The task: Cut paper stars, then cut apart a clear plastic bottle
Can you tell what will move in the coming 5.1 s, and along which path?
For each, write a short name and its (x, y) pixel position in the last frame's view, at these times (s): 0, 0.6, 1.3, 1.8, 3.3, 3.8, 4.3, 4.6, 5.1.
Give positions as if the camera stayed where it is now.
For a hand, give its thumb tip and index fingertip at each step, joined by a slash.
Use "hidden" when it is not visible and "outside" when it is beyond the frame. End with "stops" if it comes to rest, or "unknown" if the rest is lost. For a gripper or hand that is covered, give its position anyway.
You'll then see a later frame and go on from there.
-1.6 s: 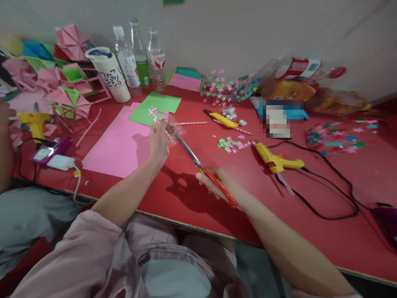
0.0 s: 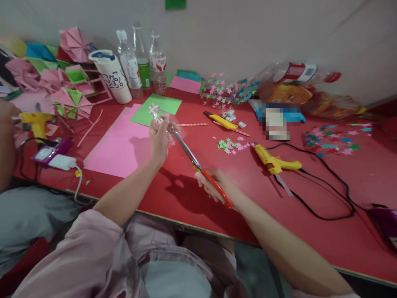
clear plastic bottle top: (165, 125) (167, 125) (169, 126) (171, 127) (174, 128) stops
red-handled scissors: (200, 169) (202, 169) (203, 169) (204, 169) (206, 167) stops
left hand: (169, 117)/(166, 119) (172, 119)/(168, 118) (175, 121)/(171, 119) (181, 124)/(174, 121) (181, 128)/(176, 121) (184, 129)/(177, 122) stops
right hand: (191, 173)/(204, 184) (189, 175)/(206, 183) (191, 172)/(204, 184) (193, 170)/(204, 182) (195, 168)/(203, 182) stops

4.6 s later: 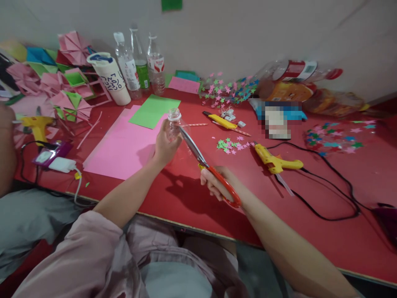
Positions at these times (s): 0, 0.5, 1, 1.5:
left hand: (182, 132)/(176, 122) (182, 133)/(176, 121) (181, 132)/(176, 122) (175, 122)/(169, 119)

